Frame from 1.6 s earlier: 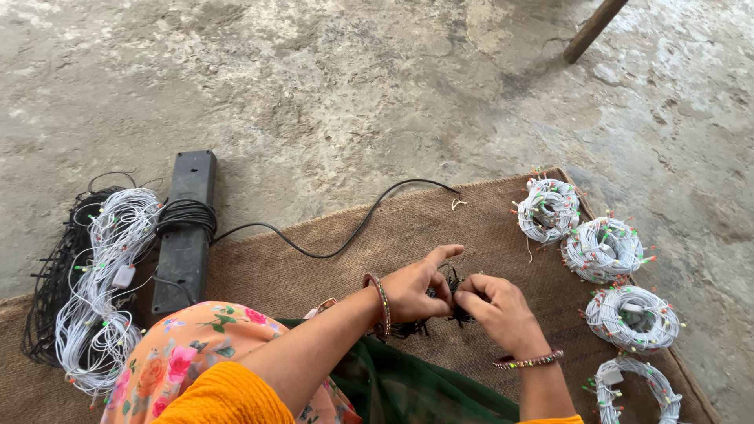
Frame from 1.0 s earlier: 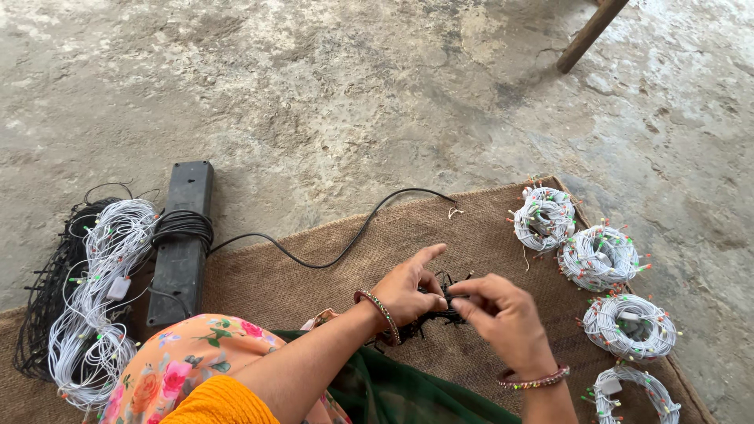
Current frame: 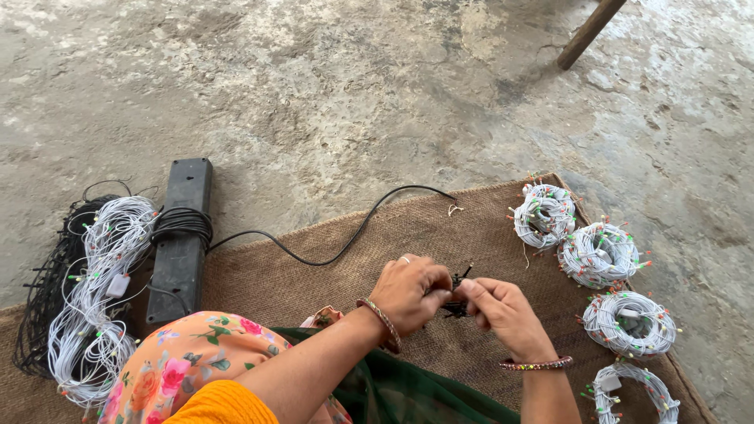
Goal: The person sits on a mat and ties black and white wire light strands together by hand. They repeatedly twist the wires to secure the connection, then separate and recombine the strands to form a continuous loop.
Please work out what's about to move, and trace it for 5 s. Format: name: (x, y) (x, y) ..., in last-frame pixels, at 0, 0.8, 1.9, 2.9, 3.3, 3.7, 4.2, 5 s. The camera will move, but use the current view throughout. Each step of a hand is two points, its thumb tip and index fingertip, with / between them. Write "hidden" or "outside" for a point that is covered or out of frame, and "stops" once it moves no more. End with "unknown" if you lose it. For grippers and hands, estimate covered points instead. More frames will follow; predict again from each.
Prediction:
small black string light coil: (450, 300) (452, 297) (438, 290) (436, 289) (441, 291) (434, 304) (428, 306) (427, 306)
left hand: (447, 296)/(444, 292) (450, 300)/(449, 291) (441, 278)/(449, 279) (449, 274)/(441, 269) (445, 285)/(450, 265) (438, 291)/(439, 284) (428, 299)/(427, 293) (428, 299)/(425, 295)
right hand: (468, 285)/(458, 299) (459, 286)/(457, 289) (452, 278)/(448, 277) (450, 283)/(446, 279) (463, 278)/(460, 279) (458, 280)/(455, 281) (446, 284)/(444, 286) (455, 282)/(454, 283)

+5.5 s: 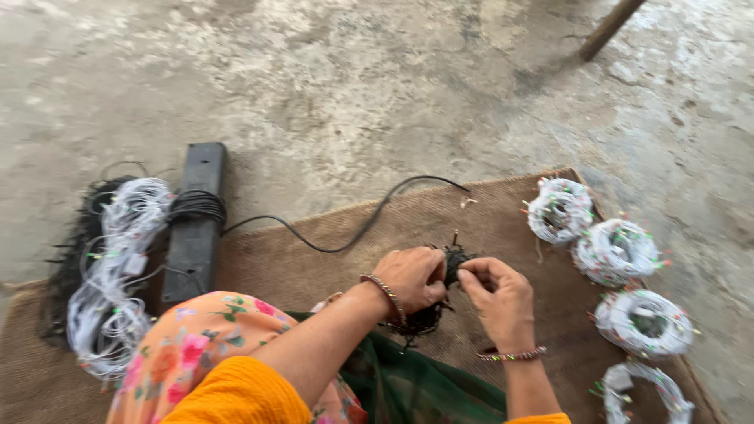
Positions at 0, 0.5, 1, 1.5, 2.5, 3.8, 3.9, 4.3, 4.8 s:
small black string light coil: (434, 300) (442, 300) (428, 297) (440, 280) (439, 288) (442, 287) (443, 287) (440, 287) (436, 285)
left hand: (438, 287)/(434, 279) (445, 290)/(449, 286) (429, 283)/(429, 279) (432, 281)/(432, 278) (438, 282)/(436, 279) (441, 278)/(439, 275) (441, 277)/(441, 275) (440, 274)/(440, 271) (438, 274)/(438, 269)
right hand: (464, 275)/(464, 270) (475, 271)/(473, 269) (459, 279)/(458, 271) (459, 281)/(460, 276) (451, 275)/(450, 274) (460, 281)/(457, 274) (459, 280)/(455, 271) (456, 282)/(457, 244) (440, 284)/(460, 239)

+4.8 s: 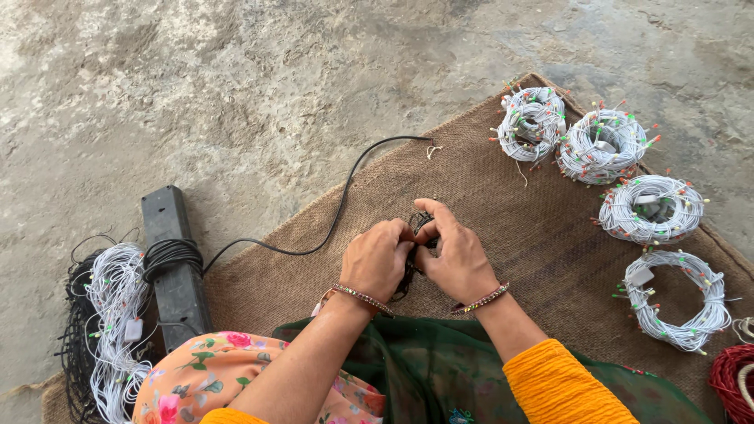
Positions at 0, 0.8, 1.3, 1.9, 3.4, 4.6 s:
small black string light coil: (412, 256) (399, 268) (395, 270) (401, 274) (400, 239) (448, 228)
left hand: (409, 244)/(409, 238) (403, 247)/(405, 251) (404, 248)/(407, 252) (408, 250)/(413, 258) (423, 246)/(413, 239) (401, 227)/(400, 215)
right hand: (417, 253)/(420, 201) (412, 249)/(410, 244) (418, 255)/(406, 251) (411, 263)/(408, 253) (420, 234)/(425, 230) (505, 207)/(504, 201)

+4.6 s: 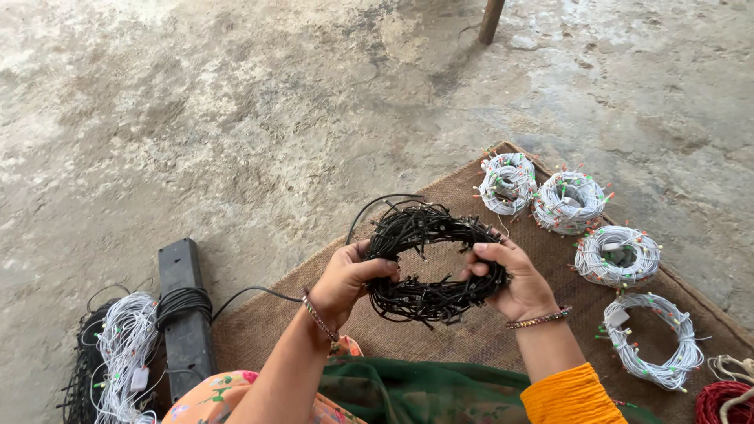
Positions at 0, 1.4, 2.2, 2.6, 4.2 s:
small black string light coil: (432, 263) (405, 266) (664, 320) (652, 329) (652, 329)
loose white string light coil: (125, 359) (125, 359) hidden hidden (283, 237)
left hand: (391, 265)/(390, 255) (378, 244)/(374, 277) (405, 255)/(402, 244) (401, 253)/(391, 239) (367, 267)/(365, 231)
right hand: (481, 247)/(481, 242) (451, 275)/(433, 252) (622, 310)/(636, 306) (528, 276)/(546, 244) (453, 258)/(448, 240)

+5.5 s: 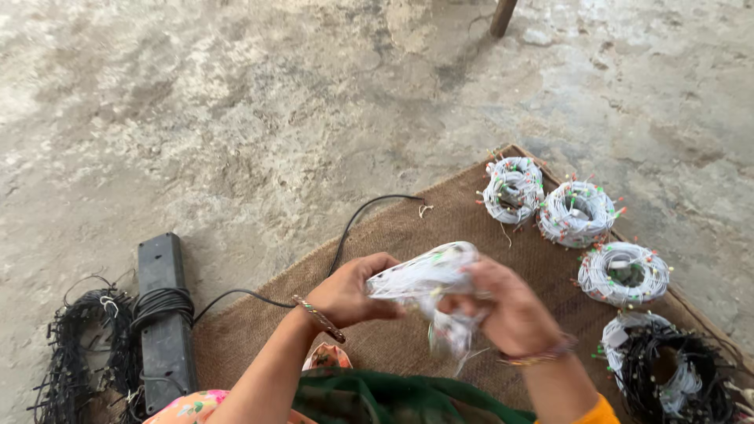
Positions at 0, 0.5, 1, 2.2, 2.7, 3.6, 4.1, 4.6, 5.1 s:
loose white string light coil: (434, 289) (444, 277) (414, 294) stops
large black string light coil: (92, 359) (92, 359) (92, 359) (92, 359) (132, 363) (469, 314) (439, 294) (434, 278) (426, 297)
left hand: (403, 317)/(405, 275) (384, 272)/(403, 256) (365, 246)/(354, 227) (256, 254)/(230, 229) (181, 392)/(164, 396) (448, 404)/(439, 359) (408, 311)/(420, 300) (376, 292)/(386, 262) (410, 294)/(377, 253)
right hand: (474, 270)/(443, 272) (512, 250)/(495, 241) (500, 251)/(505, 225) (421, 332)/(424, 280) (401, 342)/(404, 292) (490, 282)/(476, 274) (482, 302)/(455, 280) (508, 269)/(495, 259) (495, 272)/(467, 272)

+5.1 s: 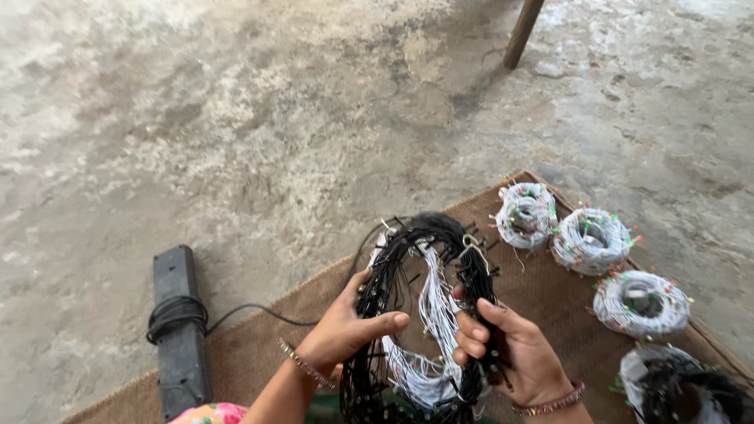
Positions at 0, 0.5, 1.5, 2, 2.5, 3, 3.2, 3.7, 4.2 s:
large black string light coil: (418, 324) (433, 323) (389, 310) (408, 302) (414, 303) (408, 307) (411, 309) (402, 314) (389, 317)
left hand: (401, 320)/(372, 277) (390, 303)/(391, 298) (380, 309)/(380, 283) (413, 340)/(409, 304) (409, 336)/(412, 308) (412, 332)/(414, 300) (411, 334)/(413, 304) (406, 322)/(403, 299) (383, 287)/(380, 287)
right hand: (486, 301)/(458, 300) (515, 288)/(489, 288) (492, 294)/(497, 263) (422, 310)/(424, 292) (430, 306)/(430, 306) (453, 293)/(450, 296) (442, 302)/(436, 295) (409, 327)/(403, 316) (426, 317)/(421, 307)

